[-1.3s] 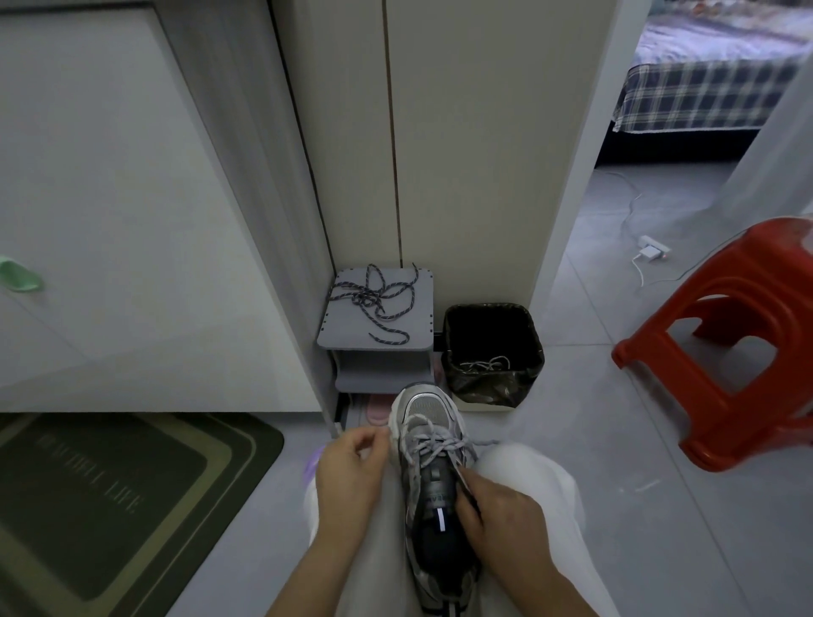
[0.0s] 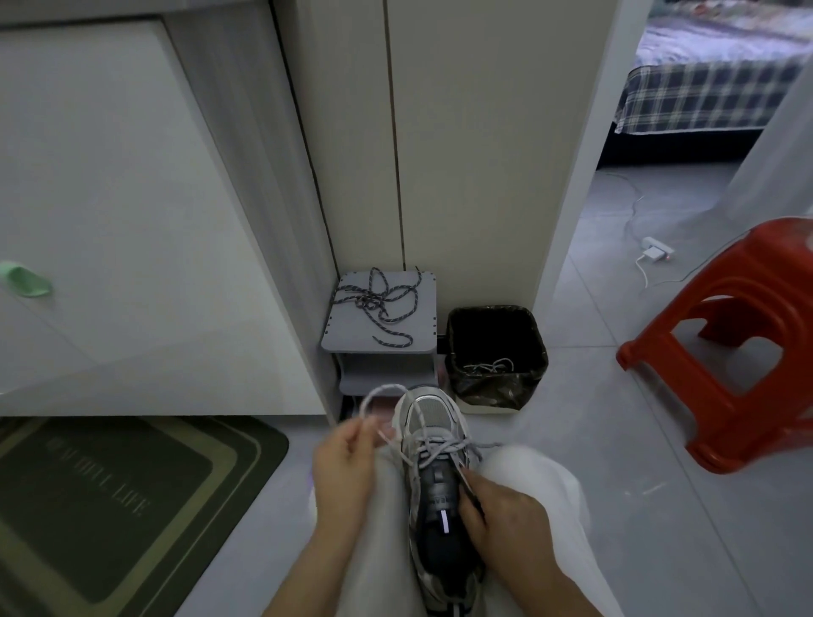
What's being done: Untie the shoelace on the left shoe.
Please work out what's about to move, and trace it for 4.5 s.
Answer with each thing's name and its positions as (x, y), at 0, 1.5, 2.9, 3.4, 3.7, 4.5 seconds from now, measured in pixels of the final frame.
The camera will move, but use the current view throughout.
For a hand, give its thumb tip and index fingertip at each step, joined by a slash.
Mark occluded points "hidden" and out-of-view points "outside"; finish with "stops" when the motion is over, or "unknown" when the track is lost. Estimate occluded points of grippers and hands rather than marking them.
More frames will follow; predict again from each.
light gray shoelace: (419, 433) (409, 437) (392, 432) (429, 445) stops
left hand: (373, 416)/(390, 421) (404, 428)/(410, 439) (363, 429)/(370, 455) (445, 494)/(423, 455) (420, 494)/(411, 442) (412, 488)/(407, 440)
right hand: (459, 494)/(450, 480) (459, 495)/(450, 480) (458, 493)/(451, 481) (459, 495)/(451, 485) (471, 462)/(464, 482) (437, 421)/(436, 427)

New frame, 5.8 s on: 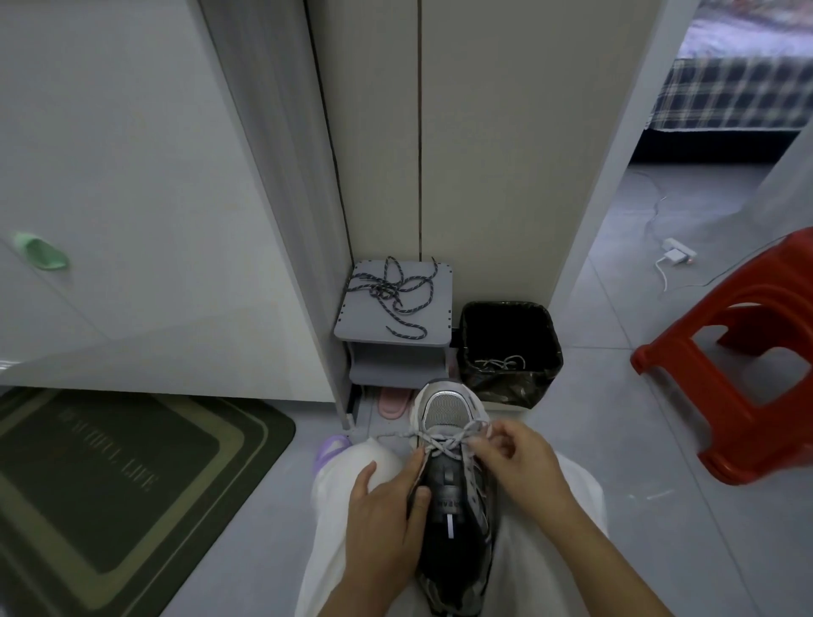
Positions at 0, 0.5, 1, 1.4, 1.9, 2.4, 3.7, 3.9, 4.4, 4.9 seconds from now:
light gray shoelace: (452, 440) (462, 432) (464, 429) (470, 428) (471, 430) (476, 430) (480, 439) (481, 435) (477, 434) (456, 439)
left hand: (421, 482)/(427, 439) (420, 481)/(423, 440) (422, 483)/(425, 439) (420, 482)/(423, 441) (422, 484)/(424, 441) (421, 484)/(425, 444) (422, 484)/(425, 442) (421, 484)/(425, 441) (422, 485)/(426, 443) (426, 459)/(437, 441)
right hand: (470, 439)/(480, 446) (463, 451)/(477, 459) (463, 447)/(475, 454) (481, 431)/(486, 438) (487, 424)/(485, 426) (489, 423)/(492, 428) (507, 421)/(508, 431) (470, 450)/(474, 446) (478, 434)/(487, 453) (475, 484)/(461, 455)

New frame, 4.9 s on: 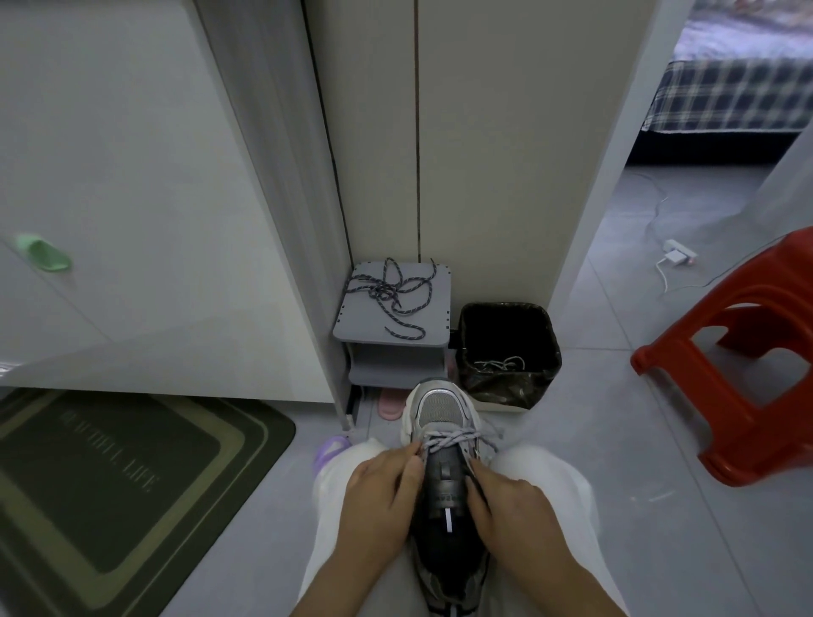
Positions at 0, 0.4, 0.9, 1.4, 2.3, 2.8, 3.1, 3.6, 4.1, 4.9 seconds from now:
light gray shoelace: (451, 438) (450, 438) (452, 435) (450, 436) (449, 433) (451, 432) (447, 430) (441, 427) (439, 418) (435, 423)
left hand: (421, 456)/(432, 440) (428, 449)/(431, 433) (426, 422)/(422, 427) (429, 440)/(427, 445) (415, 412)/(421, 419) (416, 419)/(425, 425) (429, 439)/(427, 435) (411, 410)/(416, 403) (395, 393)/(407, 398) (439, 442)/(433, 437)
right hand: (469, 481)/(457, 454) (472, 474)/(464, 470) (470, 470)/(464, 467) (473, 473)/(468, 475) stops

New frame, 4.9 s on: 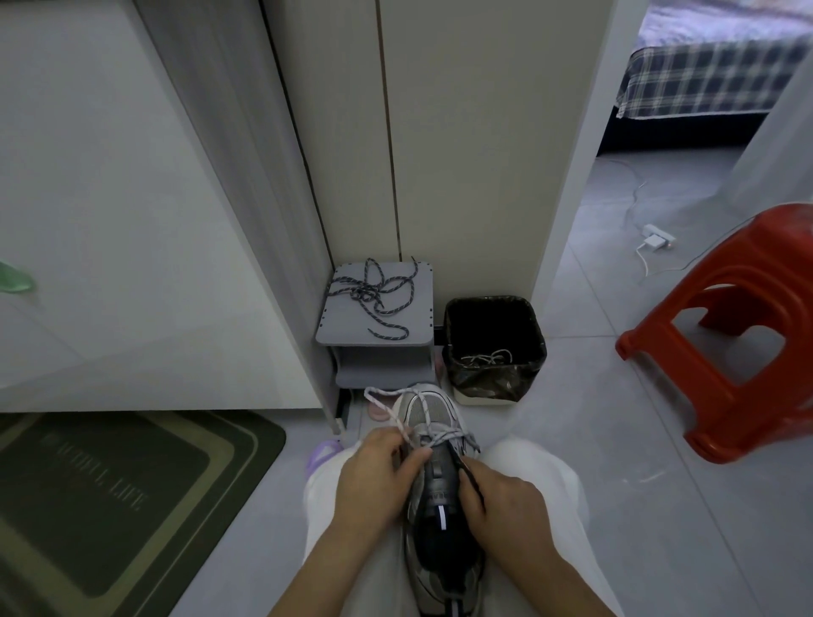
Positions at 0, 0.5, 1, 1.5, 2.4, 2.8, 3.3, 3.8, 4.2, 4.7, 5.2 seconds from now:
left hand: (423, 443)/(417, 438) (405, 421)/(396, 437) (371, 411)/(384, 418) (370, 421)/(378, 436) (356, 406)/(371, 424) (434, 485)/(406, 430) (404, 478)/(410, 442) stops
right hand: (460, 473)/(454, 476) (464, 473)/(458, 475) (463, 476)/(458, 474) (464, 477)/(458, 479) (464, 477)/(458, 480) (458, 481)/(452, 472) (449, 434)/(449, 435) (434, 436)/(444, 441) (405, 314)/(414, 325) (443, 434)/(450, 437) (437, 436)/(450, 430)

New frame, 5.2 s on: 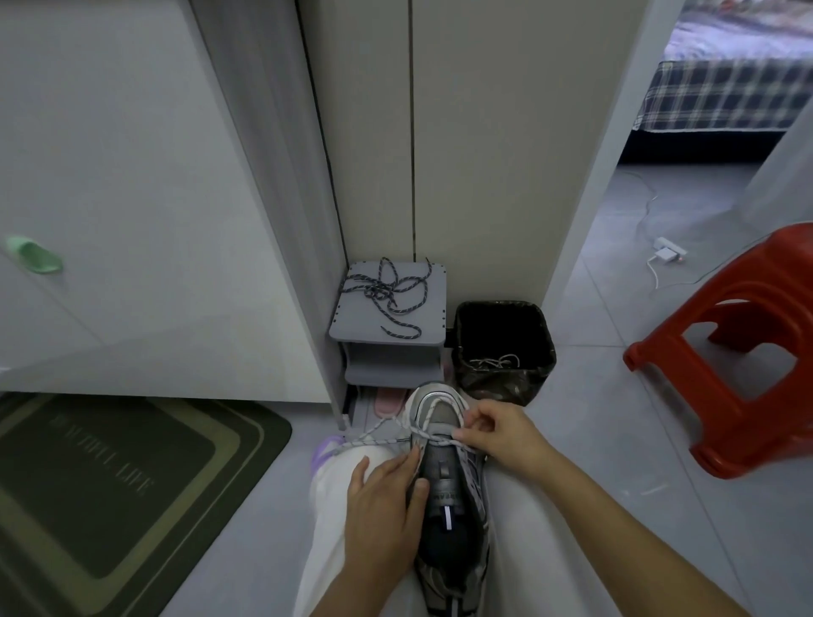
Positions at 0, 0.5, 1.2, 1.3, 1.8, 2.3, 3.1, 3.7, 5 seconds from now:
light gray shoelace: (434, 430) (441, 425) (450, 419) (450, 422) (458, 421) (468, 414) (468, 423) (468, 416) (434, 395)
left hand: (419, 476)/(421, 437) (422, 476)/(424, 438) (421, 476)/(424, 439) (421, 477)/(423, 440) (421, 476)/(425, 438) (421, 477)/(423, 440) (421, 478)/(423, 440) (421, 476)/(423, 440) (381, 366)/(383, 380)
right hand: (451, 434)/(464, 429) (445, 423)/(462, 419) (461, 422)/(470, 420) (458, 439)/(468, 440) (460, 439)/(464, 429) (464, 413)/(469, 411) (466, 440)/(468, 438) (466, 423)/(473, 431) (471, 492)/(465, 478)

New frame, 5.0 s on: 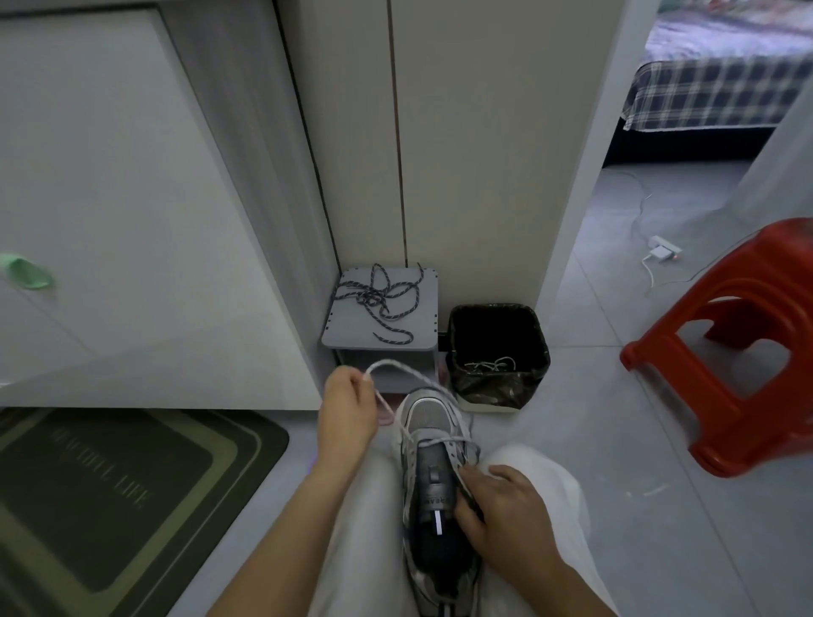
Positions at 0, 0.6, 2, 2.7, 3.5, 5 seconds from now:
light gray shoelace: (419, 401) (413, 434) (409, 432) (420, 430) (387, 418) (362, 357)
left hand: (367, 372)/(369, 386) (382, 395)/(386, 400) (376, 402)/(382, 405) (418, 441)/(421, 438) (370, 398)/(377, 399) (372, 356)/(379, 368)

